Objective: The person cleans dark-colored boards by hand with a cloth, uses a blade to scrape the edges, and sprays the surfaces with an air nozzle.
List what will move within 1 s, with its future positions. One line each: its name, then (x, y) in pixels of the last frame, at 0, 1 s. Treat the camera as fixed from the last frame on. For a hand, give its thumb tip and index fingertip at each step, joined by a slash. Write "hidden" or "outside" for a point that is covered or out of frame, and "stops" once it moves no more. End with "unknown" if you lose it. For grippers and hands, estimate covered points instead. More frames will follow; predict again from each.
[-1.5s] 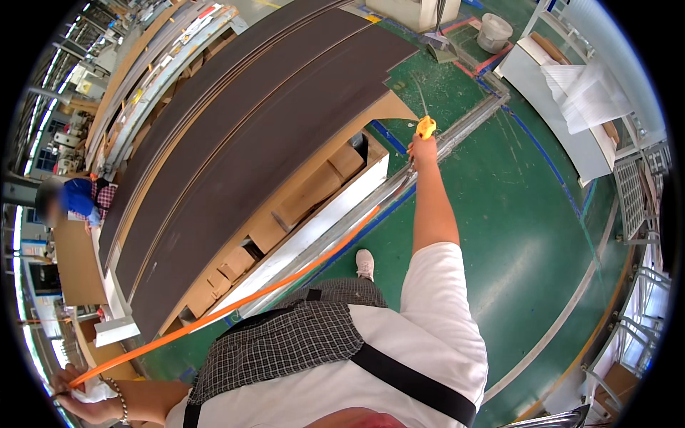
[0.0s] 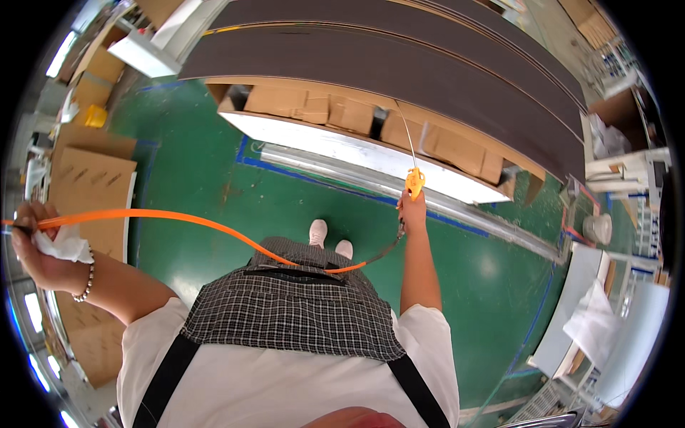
yellow air gun with orange hose: (414, 182) (257, 112)
black scraper blade: (17, 227) (40, 236)
left hand: (20, 233)/(31, 218) (43, 238)/(46, 231)
right hand: (406, 191)/(407, 191) (256, 124)/(264, 119)

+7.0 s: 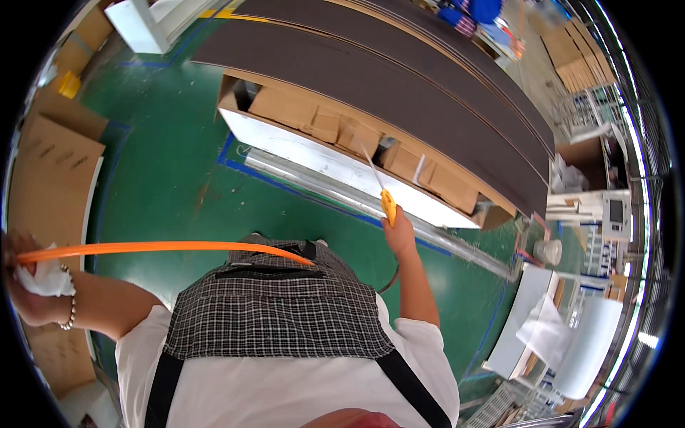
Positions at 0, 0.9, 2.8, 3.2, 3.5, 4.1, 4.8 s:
yellow air gun with orange hose: (389, 205) (283, 122) (437, 78) (374, 3) (270, 3) (259, 2) (281, 18)
white cloth: hidden (54, 297) (117, 16) (91, 41) (87, 59) (137, 34) (204, 16)
black scraper blade: hidden (25, 293) hidden hidden hidden (131, 5) outside
right hand: (384, 218)/(394, 205) (288, 138)/(294, 125) (436, 91)/(436, 87) (362, 11)/(365, 13) (267, 12)/(265, 15) (235, 16)/(237, 11) (288, 24)/(281, 37)

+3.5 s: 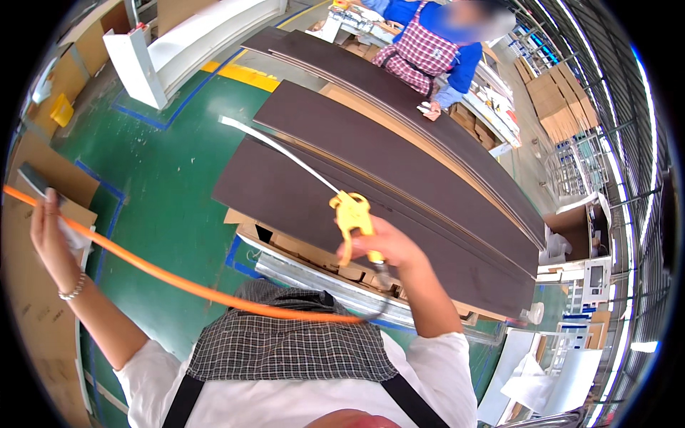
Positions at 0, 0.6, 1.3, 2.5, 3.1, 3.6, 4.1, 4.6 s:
yellow air gun with orange hose: (352, 214) (331, 195) (365, 242) hidden hidden hidden hidden hidden
white cloth: (77, 238) (186, 307) (330, 350) hidden (298, 316) (359, 304) (364, 263) (406, 264)
black scraper blade: (39, 183) (137, 227) (271, 317) hidden (316, 264) (379, 260) (419, 242) (447, 325)
left hand: (52, 197)/(58, 204) (168, 261)/(167, 260) (300, 338)/(298, 328) unknown
right hand: (354, 244)/(342, 227) (301, 217)/(303, 207) (373, 257)/(362, 269) (405, 255)/(414, 231) (496, 301)/(512, 250) (426, 258)/(422, 242) (419, 244)/(418, 244) (449, 327)/(454, 323)

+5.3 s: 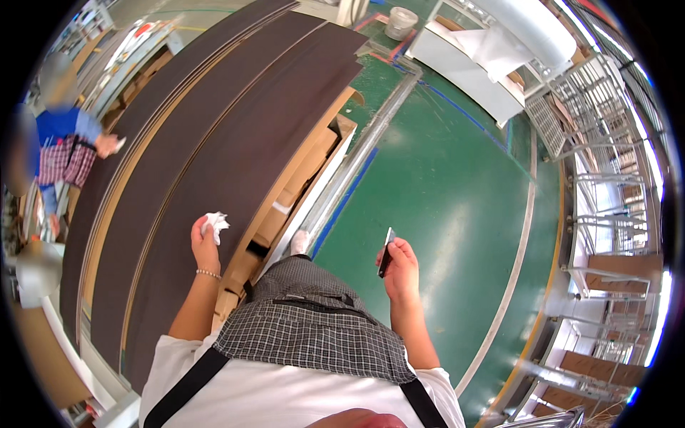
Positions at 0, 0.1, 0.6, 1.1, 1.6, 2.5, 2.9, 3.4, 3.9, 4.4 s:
white cloth: (215, 225) (222, 210) hidden hidden hidden hidden hidden hidden hidden hidden
black scraper blade: (386, 253) (382, 234) (411, 147) (392, 120) (362, 96) hidden hidden hidden hidden (361, 73)
left hand: (210, 227)/(207, 218) (221, 216)/(219, 205) (285, 143)/(288, 131) (321, 109)/(331, 103) (328, 51)/(331, 47) (330, 50)/(334, 47) (331, 50)/(336, 47) (333, 49)/(338, 47) (333, 49)/(338, 46) (327, 54)/(331, 51)
right hand: (390, 244)/(388, 241) (389, 224)/(386, 221) (418, 139)/(415, 140) (392, 113)/(390, 115) (362, 94)/(362, 93) (366, 73)/(364, 70) (359, 81)/(358, 79) (347, 95)/(345, 91) (350, 93)/(349, 89) (361, 72)/(362, 71)

